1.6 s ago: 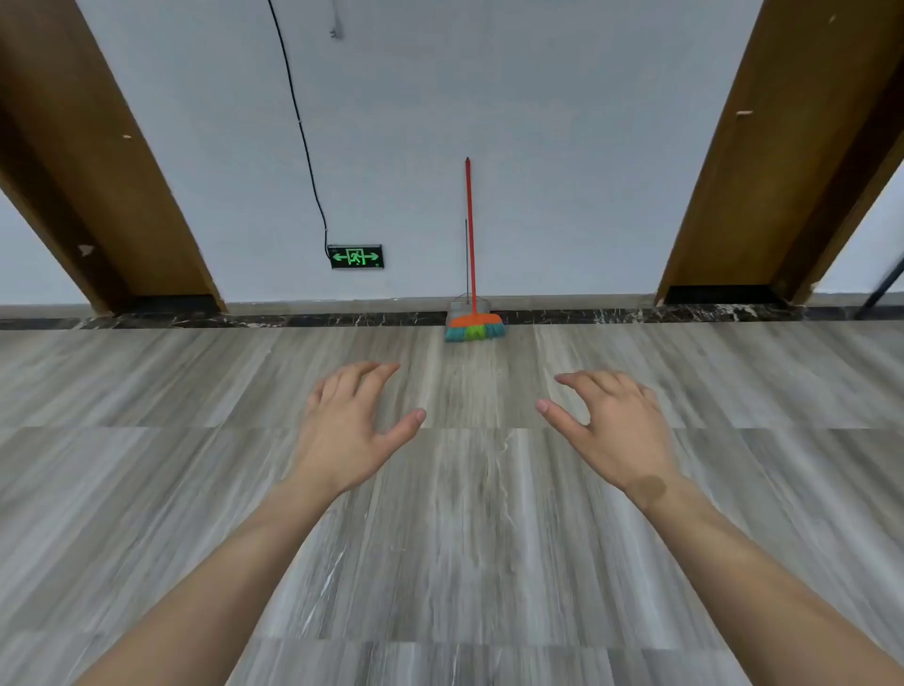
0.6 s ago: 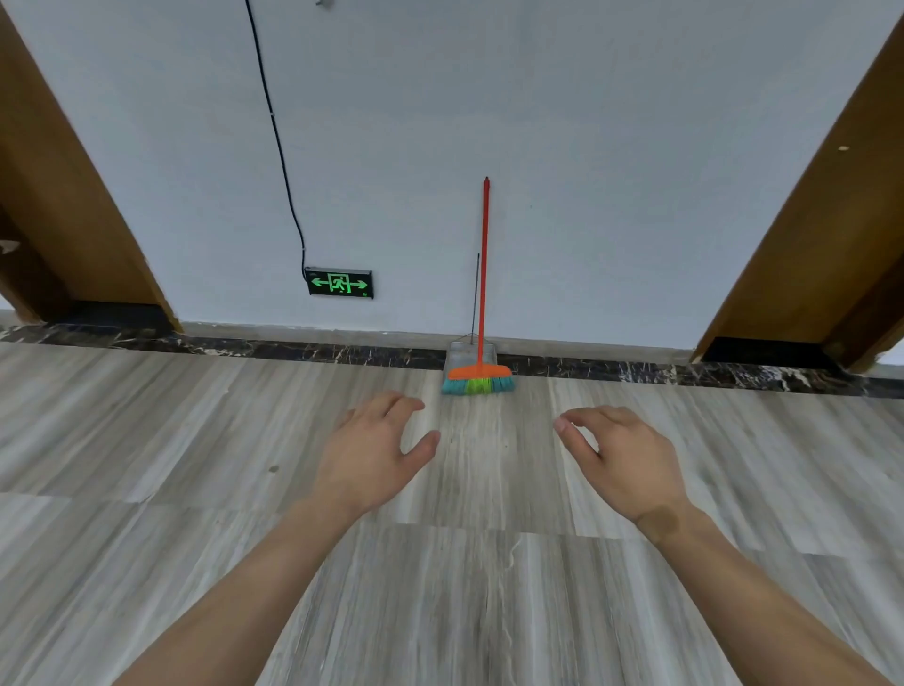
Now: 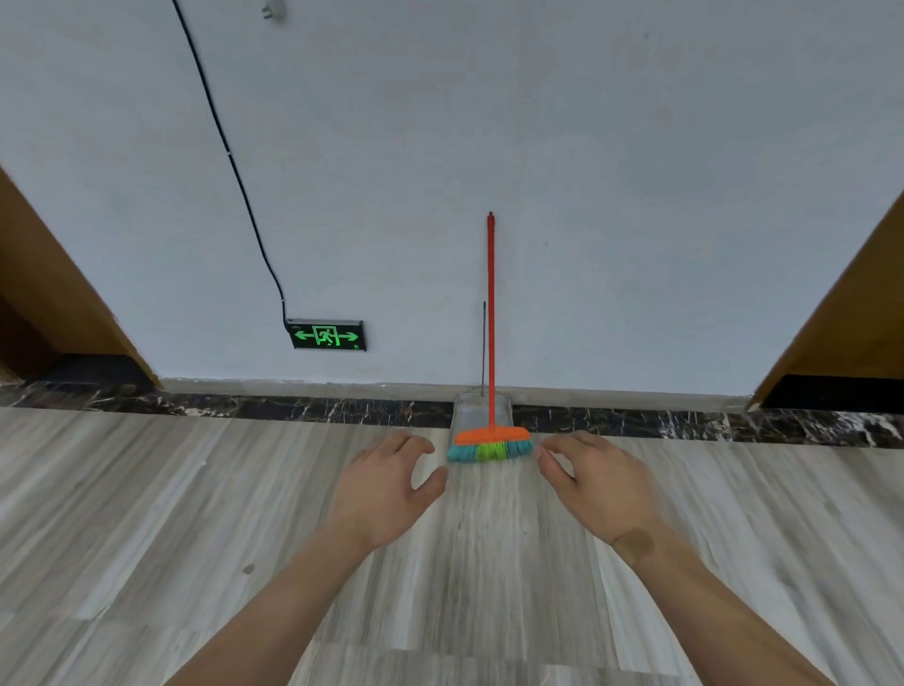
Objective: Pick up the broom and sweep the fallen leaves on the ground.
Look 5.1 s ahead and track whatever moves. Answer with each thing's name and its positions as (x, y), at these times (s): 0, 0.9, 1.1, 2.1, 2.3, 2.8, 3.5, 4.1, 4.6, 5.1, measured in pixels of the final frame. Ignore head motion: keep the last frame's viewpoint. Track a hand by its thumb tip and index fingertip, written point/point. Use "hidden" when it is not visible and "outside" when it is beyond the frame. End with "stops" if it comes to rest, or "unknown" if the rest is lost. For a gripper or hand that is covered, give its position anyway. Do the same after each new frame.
red broom with blue-green bristles: (492, 351) (492, 351) (492, 351) (491, 343) (492, 346) (518, 363) (717, 410) outside outside outside
left hand: (446, 468)/(435, 443) (443, 277)/(441, 281) (448, 270)/(446, 273) (500, 231)/(491, 236) (508, 236)/(503, 238) (531, 235)/(518, 234) (615, 217)/(622, 227) (734, 352)/(713, 346) outside/(860, 411) outside
right hand: (537, 448)/(536, 444) (495, 279)/(500, 282) (498, 267)/(504, 262) (513, 256)/(517, 263) (514, 260)/(513, 269) (517, 281)/(510, 277) (673, 308)/(678, 306) (827, 400)/(833, 412) outside outside

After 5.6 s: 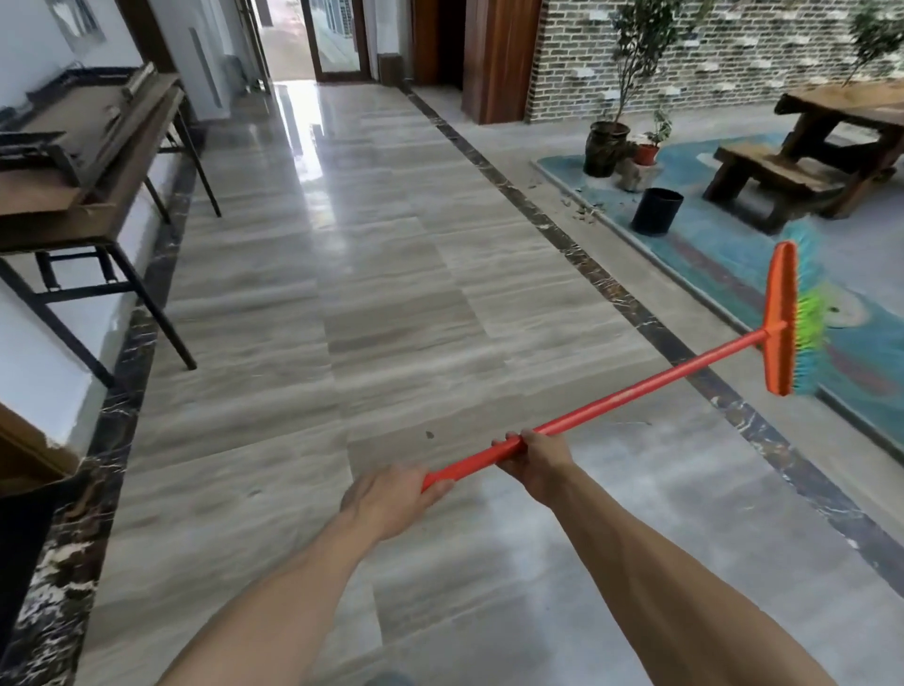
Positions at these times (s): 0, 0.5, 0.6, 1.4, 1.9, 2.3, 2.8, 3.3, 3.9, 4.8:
red broom with blue-green bristles: (607, 405) (539, 247) (539, 225) (547, 147) (534, 115) (535, 101) (546, 81) (564, 75) (605, 94) (627, 153)
left hand: (454, 480)/(425, 491) (453, 269)/(430, 277) (456, 248)/(433, 257) (492, 157)/(479, 168) (485, 121)/(474, 131) (494, 104)/(483, 113) (510, 83)/(501, 92) (533, 76)/(524, 83) (575, 90)/(565, 98) (611, 150)/(605, 156)
right hand: (518, 443)/(515, 438) (502, 258)/(492, 261) (506, 240)/(493, 244) (522, 163)/(510, 163) (513, 129)/(502, 129) (518, 114)/(510, 112) (529, 94)/(524, 98) (553, 88)/(549, 86) (591, 105)/(587, 104) (620, 159)/(620, 158)

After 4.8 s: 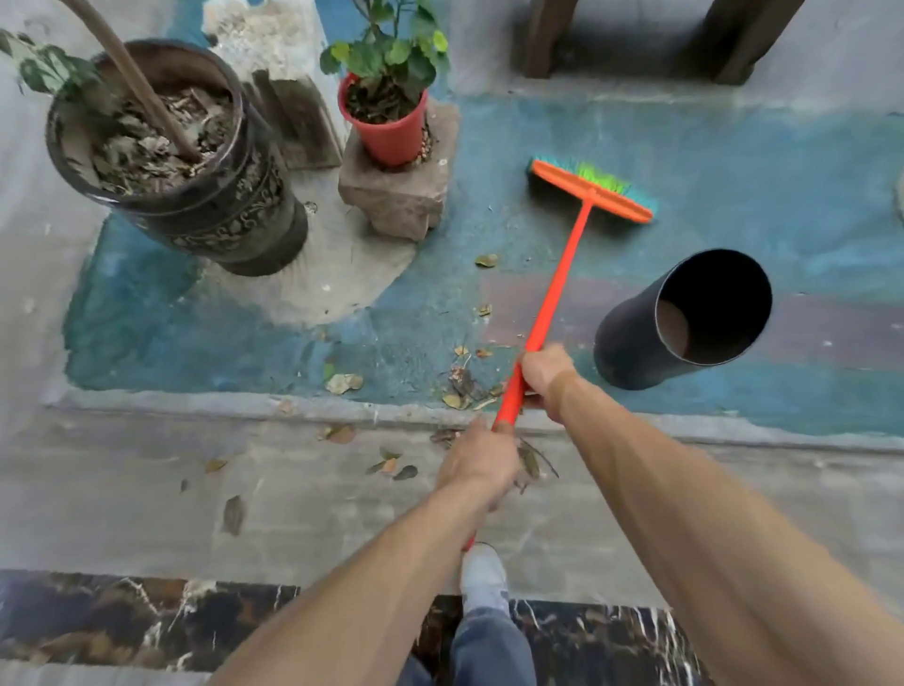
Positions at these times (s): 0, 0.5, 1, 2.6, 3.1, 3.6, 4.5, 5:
red broom with blue-green bristles: (540, 334) (448, 547) (429, 502) outside outside outside outside outside
dry fallen leaves: (449, 417) (459, 431) (432, 486) (432, 486) (432, 486) (432, 486) (432, 486) (241, 566)
left hand: (501, 413)/(500, 446) outside outside unknown
right hand: (524, 362)/(517, 361) outside (402, 559)/(420, 553) outside outside outside outside outside

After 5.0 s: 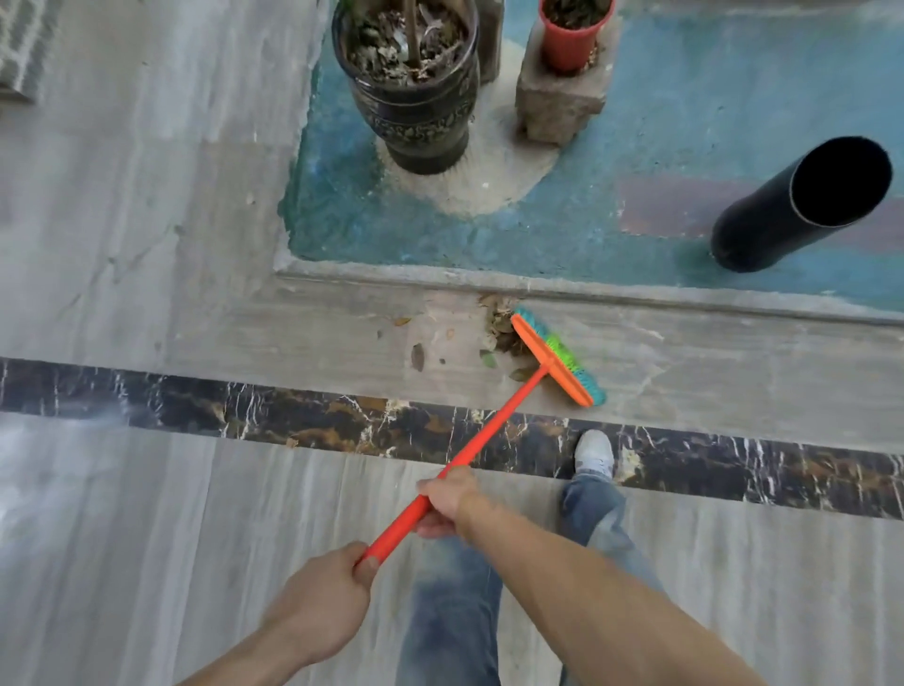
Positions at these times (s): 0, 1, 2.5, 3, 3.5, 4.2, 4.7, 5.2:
red broom with blue-green bristles: (472, 448) (375, 440) (207, 483) (287, 466) (180, 510) (310, 531) (285, 513) (365, 460)
dry fallen leaves: (504, 334) (461, 358) (412, 408) stops
left hand: (375, 545)/(376, 571) (275, 527)/(282, 547) (229, 578)/(257, 578) (321, 554)/(337, 561) (206, 628)/(228, 624) (383, 599)/(405, 598) (283, 507)/(307, 517) (401, 443)/(411, 442)
right hand: (421, 489)/(436, 488) (339, 473)/(337, 482) (233, 523)/(233, 490) (329, 517)/(326, 495) (205, 592)/(212, 532) (354, 560)/(353, 564) (328, 514)/(330, 502) (409, 449)/(391, 448)

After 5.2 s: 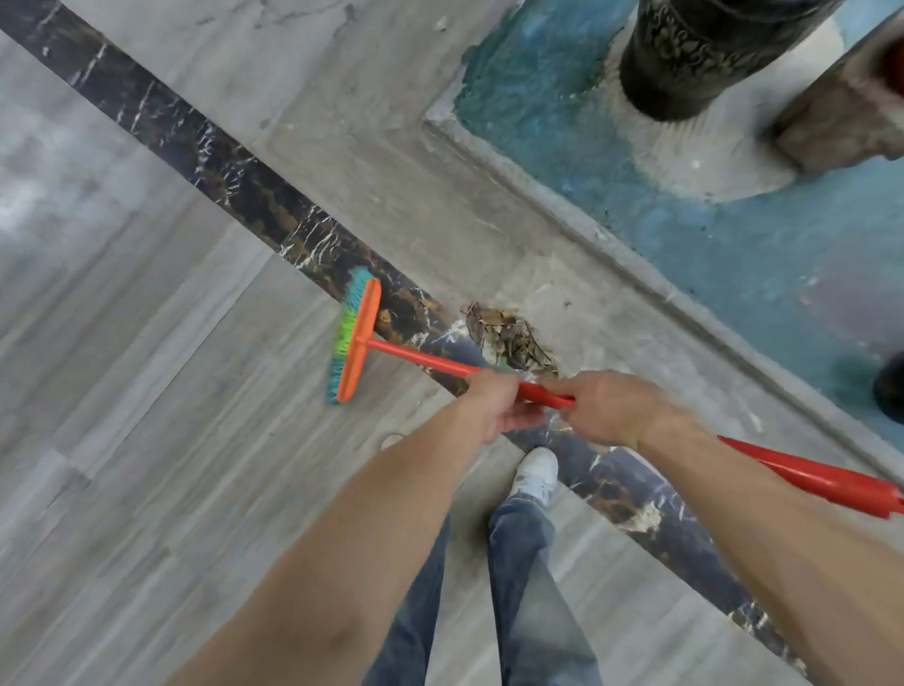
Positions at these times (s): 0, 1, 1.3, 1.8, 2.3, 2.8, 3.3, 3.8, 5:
red broom with blue-green bristles: (480, 376) (656, 444) (680, 541) (687, 512) (726, 592) (666, 623) (783, 630) (579, 528) outside
dry fallen leaves: (507, 339) (634, 371) (671, 422) (657, 430) (657, 430) (659, 498) (666, 495) (651, 456) (592, 599)
left hand: (523, 382)/(531, 388) (669, 504)/(651, 478) (674, 627)/(662, 609) (645, 552)/(646, 521) (681, 630)/(673, 599) outside/(606, 633) outside (459, 618)/(524, 606) unknown
right hand: (556, 400)/(525, 384) (716, 570)/(699, 530) outside/(723, 677) (657, 631)/(665, 588) outside/(705, 684) outside (721, 632)/(706, 620) (488, 541)/(482, 542) outside

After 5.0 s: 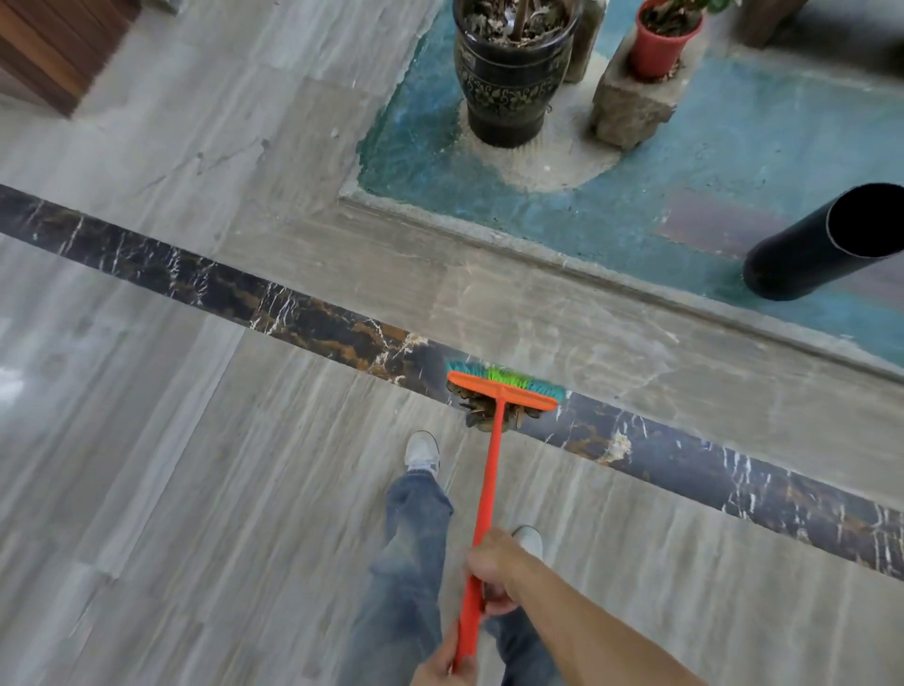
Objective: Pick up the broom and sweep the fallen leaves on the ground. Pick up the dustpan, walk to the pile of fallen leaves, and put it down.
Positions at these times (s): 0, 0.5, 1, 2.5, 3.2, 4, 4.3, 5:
red broom with blue-green bristles: (487, 498) (497, 495) (473, 541) outside outside outside hidden hidden
dry fallen leaves: (494, 409) (505, 440) (505, 440) (505, 440) (505, 440) (505, 440) (505, 440) hidden
right hand: (479, 568)/(474, 567) (486, 549)/(485, 552) (472, 560)/(481, 561) outside outside outside unknown

